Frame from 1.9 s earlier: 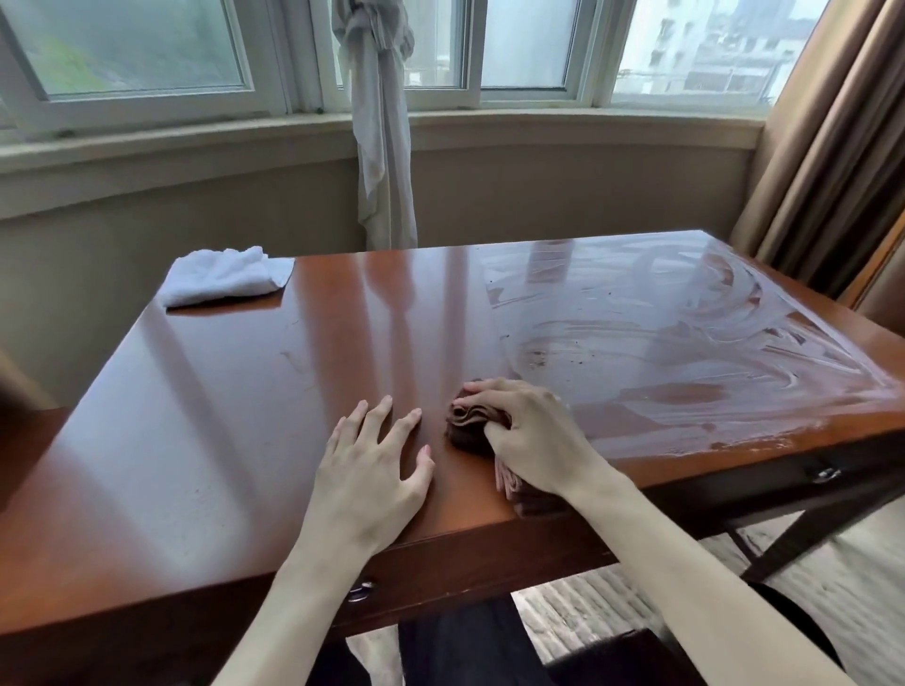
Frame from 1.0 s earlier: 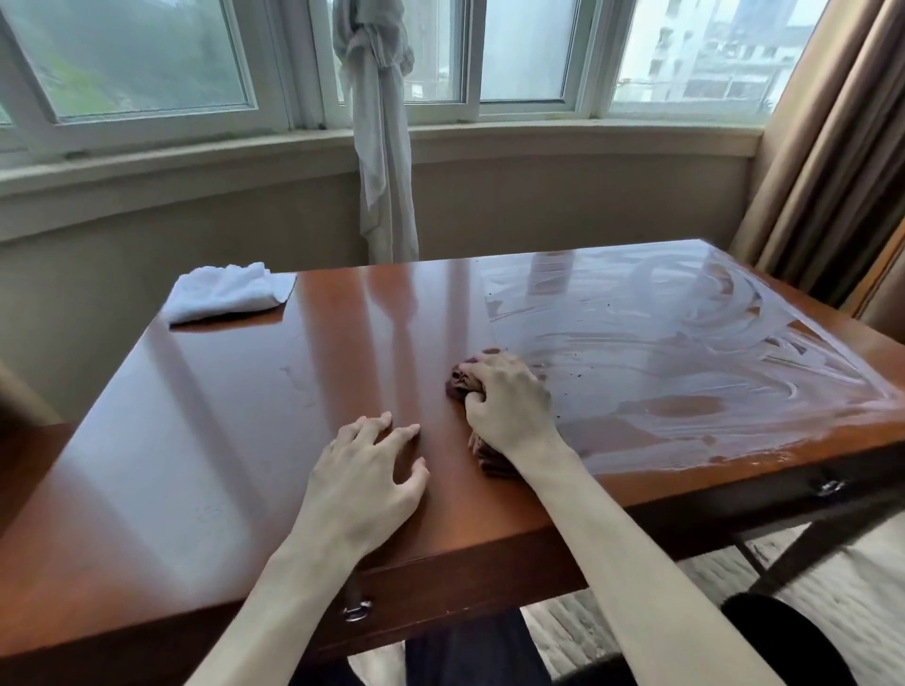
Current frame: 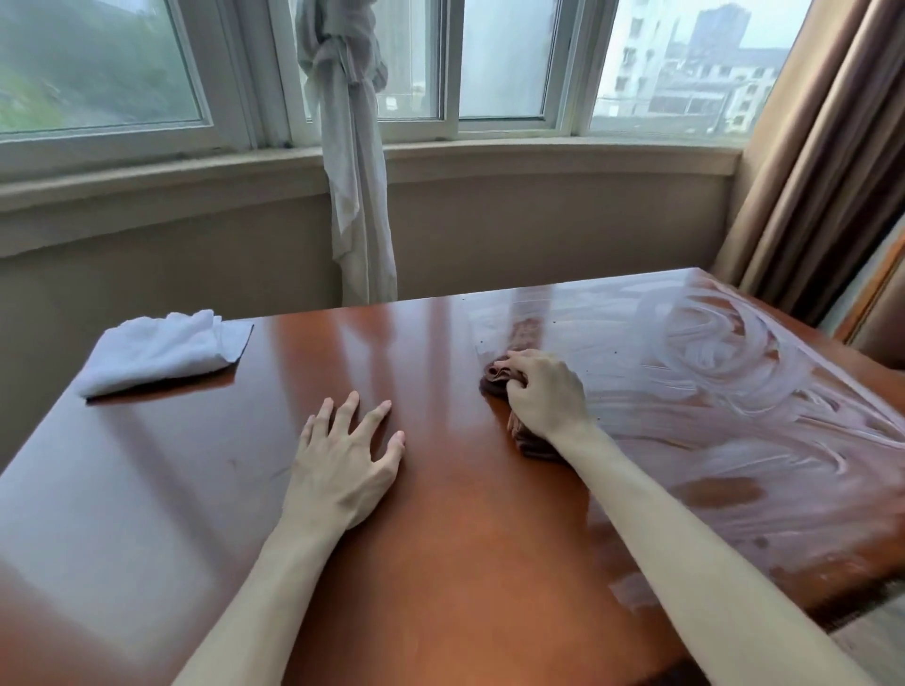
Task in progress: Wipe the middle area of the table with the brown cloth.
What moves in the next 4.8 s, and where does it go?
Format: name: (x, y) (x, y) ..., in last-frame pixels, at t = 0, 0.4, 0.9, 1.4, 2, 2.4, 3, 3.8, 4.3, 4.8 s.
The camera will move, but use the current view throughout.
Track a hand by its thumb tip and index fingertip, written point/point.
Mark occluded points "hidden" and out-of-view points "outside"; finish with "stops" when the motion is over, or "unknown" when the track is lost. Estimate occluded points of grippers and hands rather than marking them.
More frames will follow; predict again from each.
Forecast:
brown cloth: (518, 402) (469, 548) (490, 363) (414, 557) (473, 443) (219, 666) (589, 505) (549, 517) (345, 567) outside
left hand: (398, 434)/(385, 397) (396, 439)/(384, 400) (395, 436)/(385, 397) (306, 462)/(305, 431) (259, 527)/(262, 483) (243, 545)/(255, 488) (249, 521)/(263, 481) (245, 523)/(261, 478) (192, 562)/(185, 505) outside/(39, 613)
right hand: (517, 386)/(499, 369) (445, 527)/(415, 481) (488, 353)/(476, 349) (397, 528)/(360, 494) (465, 431)/(448, 413) (223, 618)/(225, 548) (592, 488)/(562, 453) (545, 488)/(515, 458) (335, 514)/(330, 513) outside/(161, 661)

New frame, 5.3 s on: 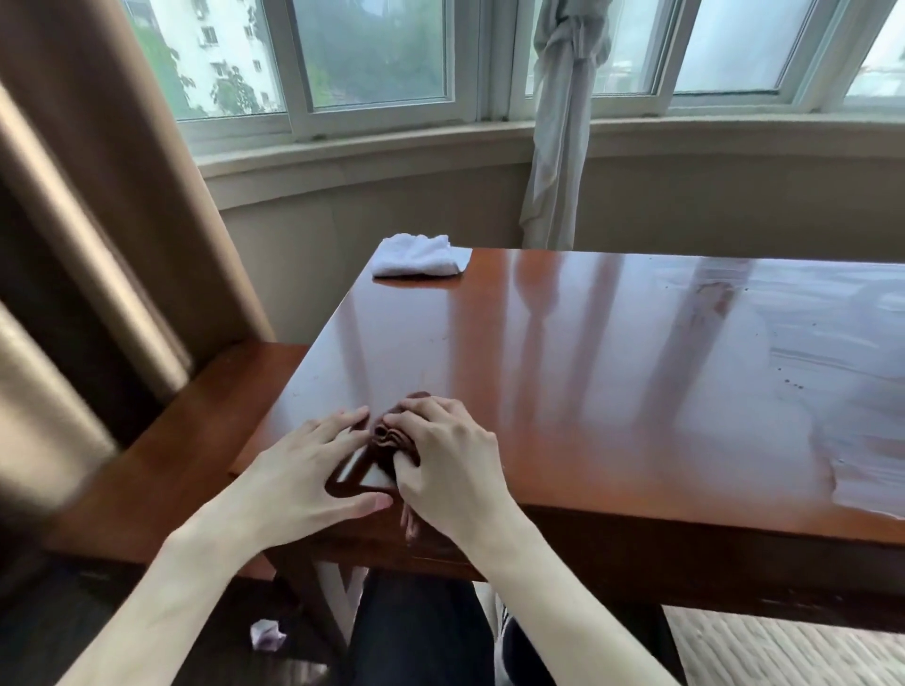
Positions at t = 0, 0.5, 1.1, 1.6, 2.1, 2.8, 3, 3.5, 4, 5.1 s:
brown cloth: (404, 460) (482, 430) (697, 426) (734, 410) (703, 449) (739, 393) (708, 443) (714, 408) (655, 328) (643, 334)
left hand: (389, 494)/(379, 417) (398, 491)/(389, 416) (576, 432)/(567, 388) (607, 427)/(596, 386) (605, 428)/(596, 388) (607, 428)/(597, 388) (607, 427)/(597, 386) (610, 426)/(599, 386) (611, 303)/(604, 288) (600, 299)/(591, 281)
right hand: (402, 448)/(390, 426) (480, 393)/(475, 388) (697, 398)/(681, 381) (733, 389)/(720, 374) (703, 439)/(669, 405) (743, 367)/(713, 343) (697, 437)/(683, 393) (717, 380)/(698, 368) (654, 304)/(641, 297) (637, 317)/(627, 294)

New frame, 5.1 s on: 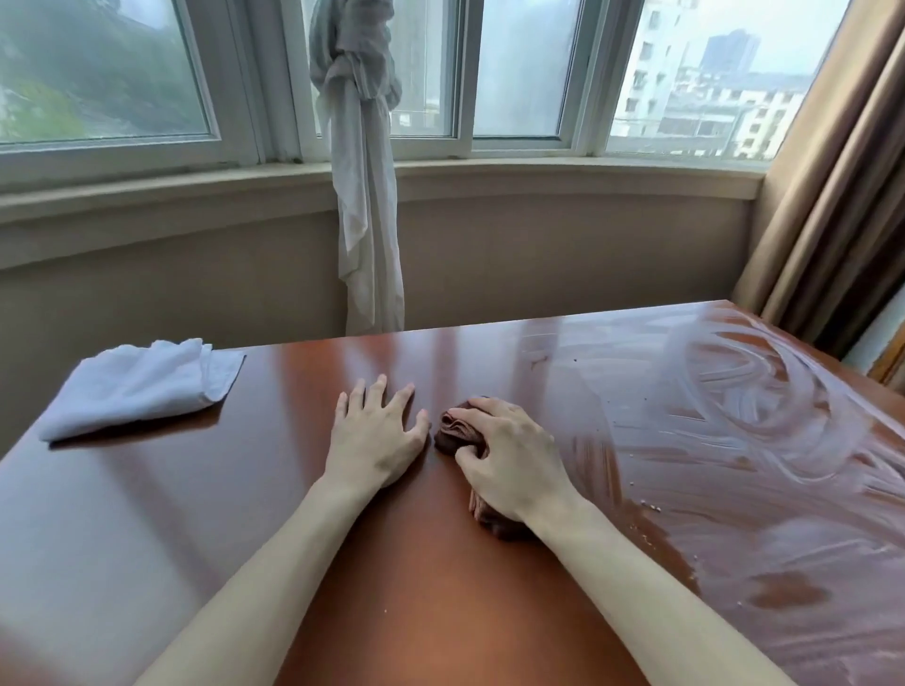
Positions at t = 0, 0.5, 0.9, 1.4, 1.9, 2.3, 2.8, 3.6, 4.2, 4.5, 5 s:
brown cloth: (478, 468) (464, 337) (432, 487) (339, 427) (424, 343) (494, 462) (493, 389) (509, 473) (512, 330) (515, 361) (539, 455)
left hand: (421, 414)/(409, 383) (421, 408)/(410, 375) (378, 428)/(381, 391) (290, 432)/(288, 402) (304, 433)/(287, 400) (303, 432)/(286, 417) (399, 421)/(389, 385) (399, 423)/(389, 388) (399, 418)/(389, 390) (403, 416)/(389, 389) (399, 422)/(387, 390)
right hand: (467, 447)/(450, 411) (462, 320)/(454, 320) (418, 474)/(395, 445) (324, 411)/(301, 387) (421, 329)/(404, 319) (492, 448)/(461, 420) (491, 372)/(469, 355) (509, 456)/(477, 425) (508, 316)/(498, 307) (517, 348)/(496, 334) (538, 427)/(511, 398)

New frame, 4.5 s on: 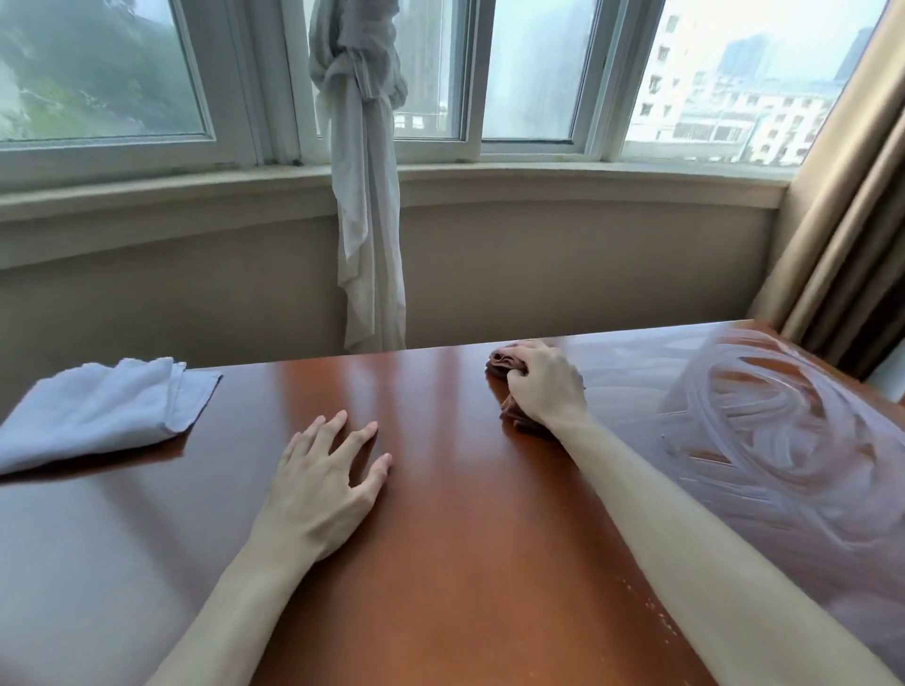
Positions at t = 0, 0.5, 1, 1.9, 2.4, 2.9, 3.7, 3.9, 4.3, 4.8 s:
brown cloth: (518, 389) (541, 507) (535, 350) (553, 453) (541, 348) (546, 557) (551, 341) (549, 388) (551, 525) (541, 350)
left hand: (387, 456)/(374, 420) (382, 462)/(371, 422) (381, 459)/(374, 421) (380, 462)/(371, 424) (379, 457)/(374, 424) (403, 447)/(396, 413) (464, 440)/(450, 403) stops
right hand: (519, 374)/(497, 358) (541, 474)/(510, 437) (534, 336)/(523, 333) (557, 428)/(536, 408) (543, 336)/(528, 332) (545, 542)/(508, 499) (556, 332)/(541, 327) (552, 376)/(528, 363) (552, 497)/(518, 462) (544, 333)/(532, 323)

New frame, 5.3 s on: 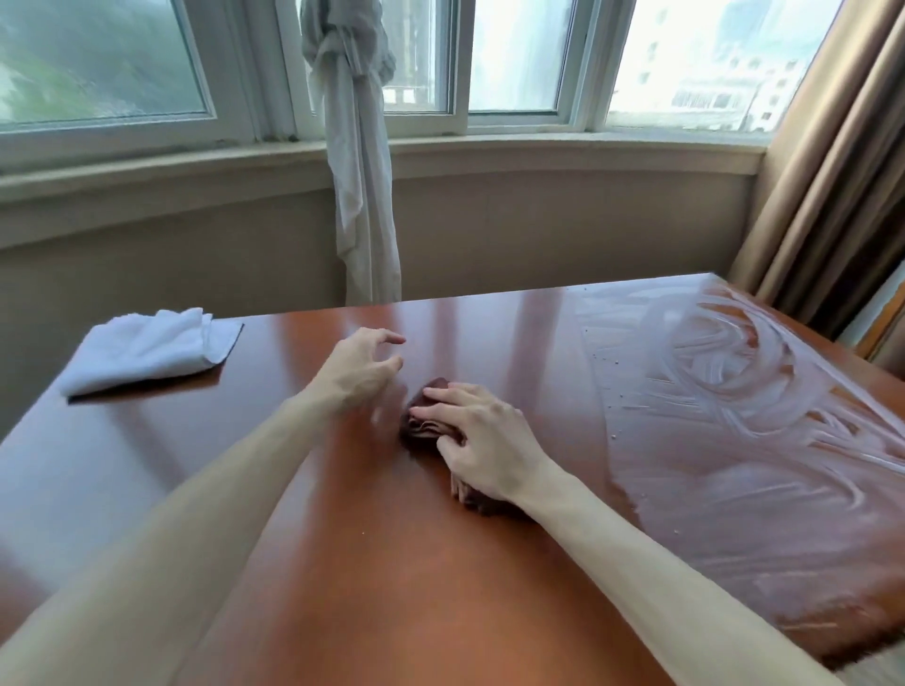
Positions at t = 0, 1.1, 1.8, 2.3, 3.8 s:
brown cloth: (452, 447) (257, 500) (551, 565) (571, 535) (666, 605)
left hand: (393, 364)/(402, 347) (197, 434)/(216, 402) (391, 552)/(389, 486) (411, 579)/(408, 502) (559, 595)/(546, 510)
right hand: (446, 436)/(413, 411) (210, 494)/(222, 455) (550, 538)/(509, 493) (570, 509)/(538, 471) (632, 560)/(635, 519)

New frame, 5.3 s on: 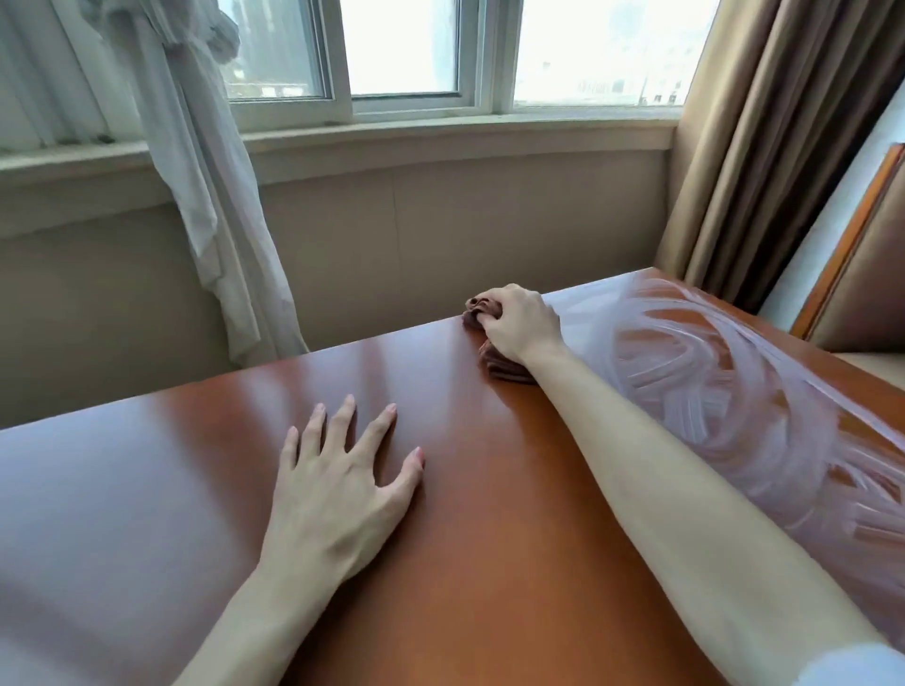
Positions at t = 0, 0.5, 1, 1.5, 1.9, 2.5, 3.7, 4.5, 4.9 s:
brown cloth: (495, 339) (499, 415) (507, 452) (499, 356) (548, 649) (515, 327) (538, 334) (579, 576) (564, 336)
left hand: (416, 452)/(392, 396) (415, 453)/(390, 403) (414, 453)/(388, 404) (414, 452)/(390, 401) (413, 457)/(389, 411) (412, 456)/(390, 401) (462, 463)/(443, 406) (460, 461)/(439, 413) (462, 458)/(444, 403)
right hand: (484, 314)/(475, 309) (491, 382)/(486, 378) (483, 421)/(474, 387) (497, 332)/(507, 343) (519, 602)/(497, 558) (507, 309)/(508, 314) (530, 320)/(532, 325) (558, 539)/(528, 502) (558, 316)/(561, 325)

